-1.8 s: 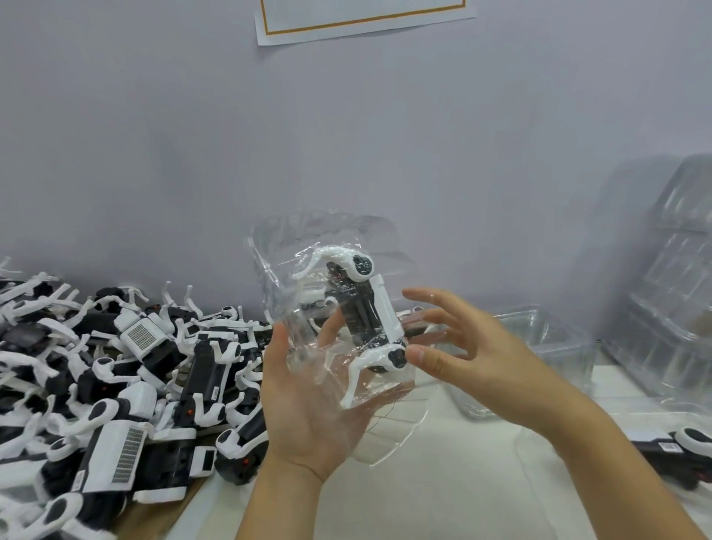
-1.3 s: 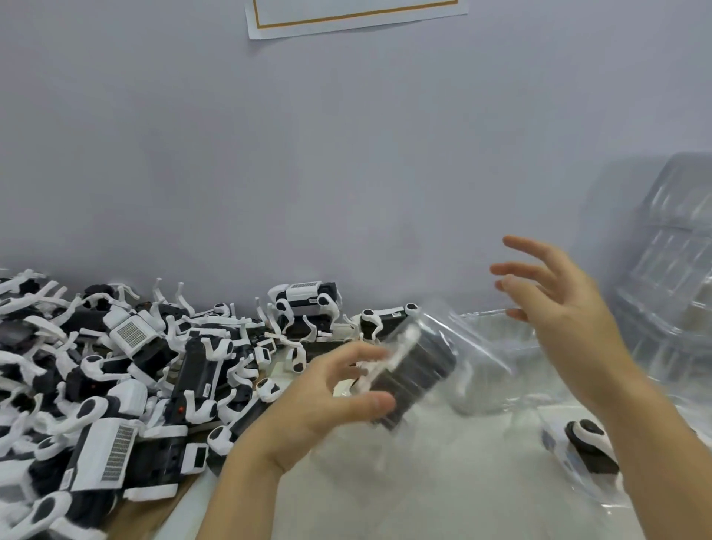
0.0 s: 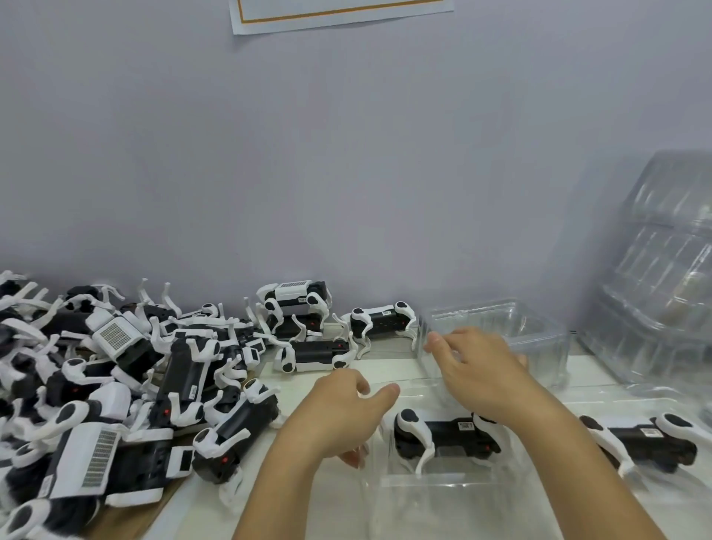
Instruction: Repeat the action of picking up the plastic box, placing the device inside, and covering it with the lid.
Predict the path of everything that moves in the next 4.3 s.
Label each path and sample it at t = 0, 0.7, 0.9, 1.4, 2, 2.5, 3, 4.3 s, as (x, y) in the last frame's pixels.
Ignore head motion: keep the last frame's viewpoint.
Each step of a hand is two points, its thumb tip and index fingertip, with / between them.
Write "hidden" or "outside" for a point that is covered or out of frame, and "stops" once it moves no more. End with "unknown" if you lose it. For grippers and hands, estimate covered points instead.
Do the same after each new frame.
clear plastic tray packed with a robot dog: (447, 440) (502, 433) (543, 432) (612, 430) (593, 439) stops
clear plastic tray packed with a robot dog: (640, 444) (685, 446) (701, 434) hidden hidden hidden hidden hidden
stack of clear plastic trays: (495, 347) (495, 347) (495, 347) (495, 347) (492, 354) (459, 340) (416, 339) (420, 341)
left hand: (394, 382)/(368, 389) (456, 384)/(434, 396) (478, 402)/(476, 407) (507, 451)/(524, 407) (415, 393)/(430, 391) (411, 363)/(412, 369) (381, 348)/(396, 340) (392, 356)/(403, 345)
right hand: (431, 330)/(427, 359) (441, 314)/(425, 338) (446, 314)/(441, 340) (443, 320)/(441, 352) (441, 360)/(453, 325) (447, 315)/(446, 300) (402, 319)/(425, 315) (420, 312)/(433, 319)

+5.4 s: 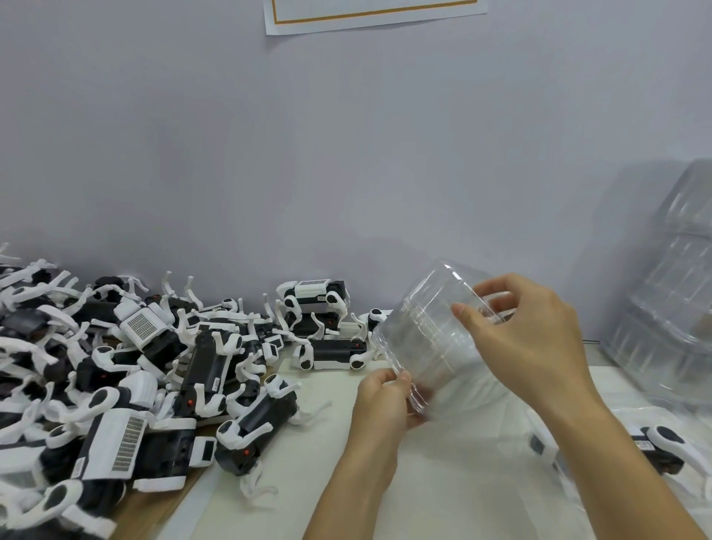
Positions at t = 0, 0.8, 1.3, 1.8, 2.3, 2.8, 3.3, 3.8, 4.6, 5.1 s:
stack of clear plastic trays: (447, 347) (484, 377) (497, 373) (529, 363) (557, 369) (564, 351) stops
single clear plastic tray: (439, 325) (473, 271) (393, 303) (373, 321) (360, 318) (366, 321) (398, 336) (407, 355) (399, 441) (407, 450)
left hand: (405, 376)/(418, 378) (427, 368)/(439, 366) (351, 343)/(363, 345) (316, 352)/(330, 351) (318, 353)/(328, 350) (321, 353)/(332, 350) (355, 352)/(373, 355) (340, 309)/(364, 322) (358, 393)/(372, 369) (355, 361)/(356, 357)
right hand: (450, 301)/(469, 294) (467, 276)/(489, 269) (427, 330)/(437, 300) (500, 364)/(505, 335) (524, 357)/(514, 337) (478, 363)/(461, 320) (412, 364)/(408, 330) (365, 395)/(387, 364) (416, 382)/(408, 357) (425, 384)/(410, 359)

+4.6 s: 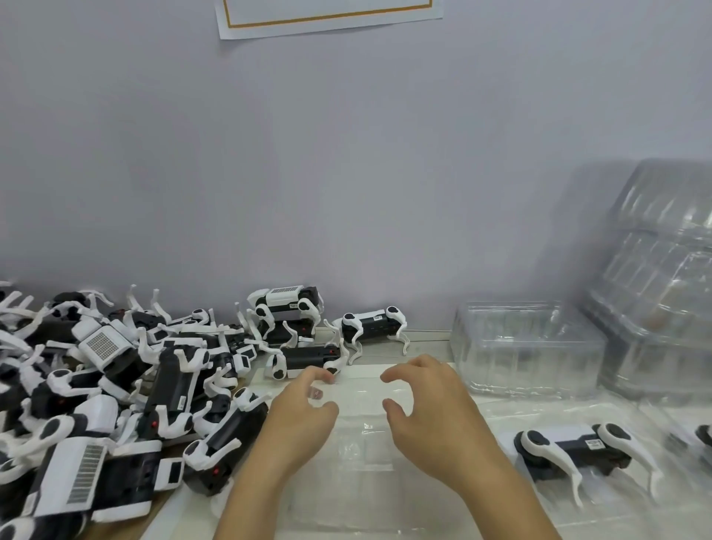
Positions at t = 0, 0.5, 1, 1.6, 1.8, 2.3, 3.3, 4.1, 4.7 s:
black and white robot dog: (306, 360) (306, 360) (304, 351) (328, 317) (336, 311) (368, 324) (373, 341) (399, 333) (389, 360)
left hand: (328, 402)/(342, 377) (324, 372)/(325, 366) (352, 349)/(350, 347) (302, 271)/(311, 279) (260, 284)/(281, 290) (305, 325)/(329, 329) (327, 296)/(344, 326) (314, 415)/(320, 378) (309, 408)/(319, 380)
right hand: (383, 389)/(376, 364) (393, 390)/(378, 366) (389, 390)/(378, 369) (391, 386)/(380, 369) (390, 381)/(380, 356) (388, 340)/(392, 306) (370, 367)/(365, 324) (395, 349)/(401, 327) (386, 375)/(381, 359)

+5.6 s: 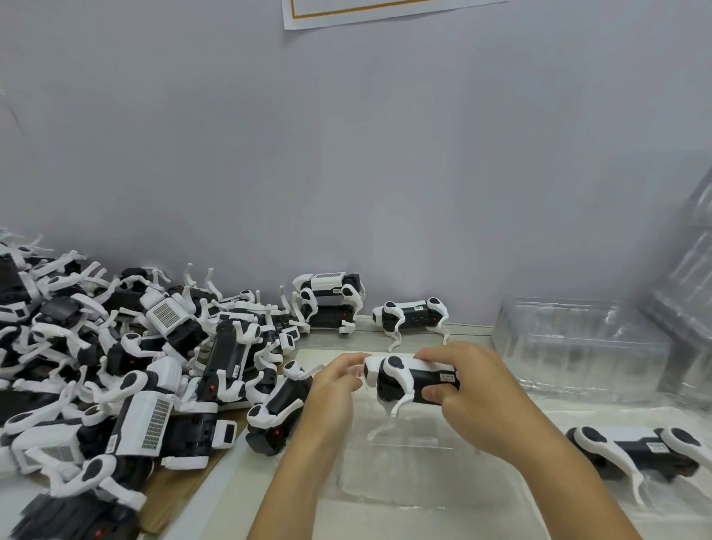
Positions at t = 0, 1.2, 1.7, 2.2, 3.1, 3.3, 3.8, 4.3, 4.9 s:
black and white robot dog: (417, 381) (415, 392) (416, 396) (414, 402) (415, 403) (419, 402) (428, 403) stops
left hand: (354, 391)/(381, 362) (368, 363)/(371, 360) (369, 373)/(370, 359) (367, 384)/(369, 364) (369, 372)/(374, 349) (407, 375)/(413, 370) (416, 393)/(414, 373) (418, 396)/(415, 376) (417, 379)/(413, 366)
right hand: (427, 387)/(407, 373) (423, 386)/(404, 376) (428, 391)/(413, 381) (422, 389)/(401, 370) (418, 391)/(403, 359) (418, 392)/(399, 365) (442, 372)/(443, 361) (442, 385)/(451, 385) (444, 417)/(451, 388)

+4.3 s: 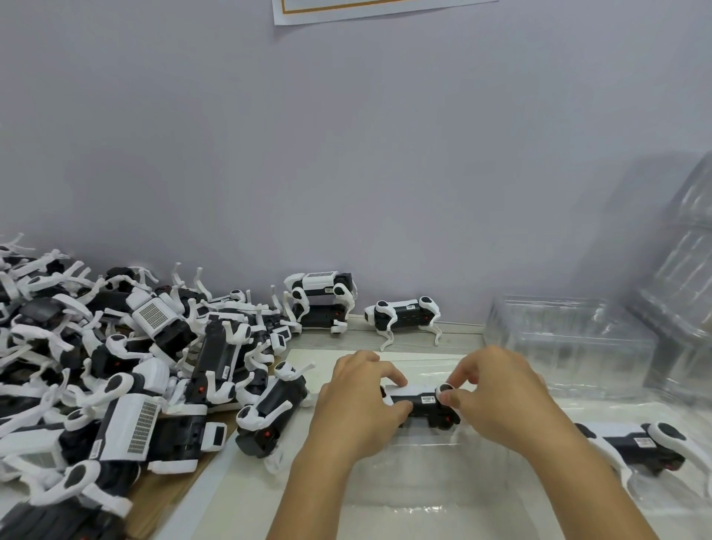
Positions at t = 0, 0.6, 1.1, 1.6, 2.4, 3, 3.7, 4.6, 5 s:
black and white robot dog: (419, 405) (420, 404) (397, 401) (393, 404) (412, 406) (416, 409) (393, 408) (416, 407) (418, 407)
left hand: (410, 395)/(407, 375) (409, 378)/(405, 365) (359, 363)/(369, 348) (355, 368)/(370, 354) (356, 388)/(372, 357) (359, 391)/(374, 359) (354, 391)/(373, 359) (357, 385)/(373, 356) (406, 371)/(414, 367)
right hand: (435, 384)/(443, 384) (436, 415)/(443, 387) (359, 392)/(365, 391) (374, 386)/(372, 387) (414, 367)/(404, 360) (440, 384)/(443, 393) (383, 394)/(370, 395) (421, 387)/(430, 382) (418, 387)/(429, 380)

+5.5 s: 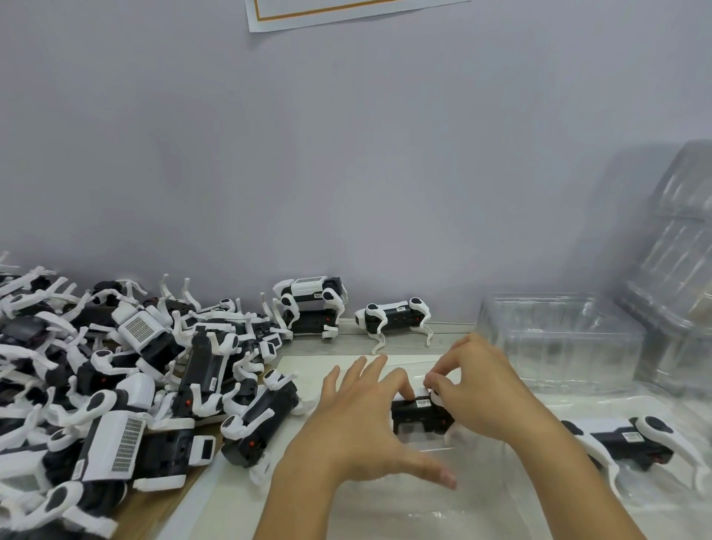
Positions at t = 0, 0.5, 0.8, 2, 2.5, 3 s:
single clear plastic tray: (417, 436) (407, 409) (405, 356) (374, 322) (328, 338) (345, 329)
black and white robot dog: (415, 411) (409, 391) (400, 350) (354, 318) (346, 312) (362, 321)
left hand: (455, 481)/(415, 399) (449, 440)/(413, 370) (444, 400)/(406, 335) (401, 342)/(359, 300) unknown
right hand: (425, 370)/(421, 380) (468, 309)/(451, 304) (471, 300)/(459, 294) (498, 287)/(473, 265) (381, 340)/(377, 303) (404, 332)/(409, 290)

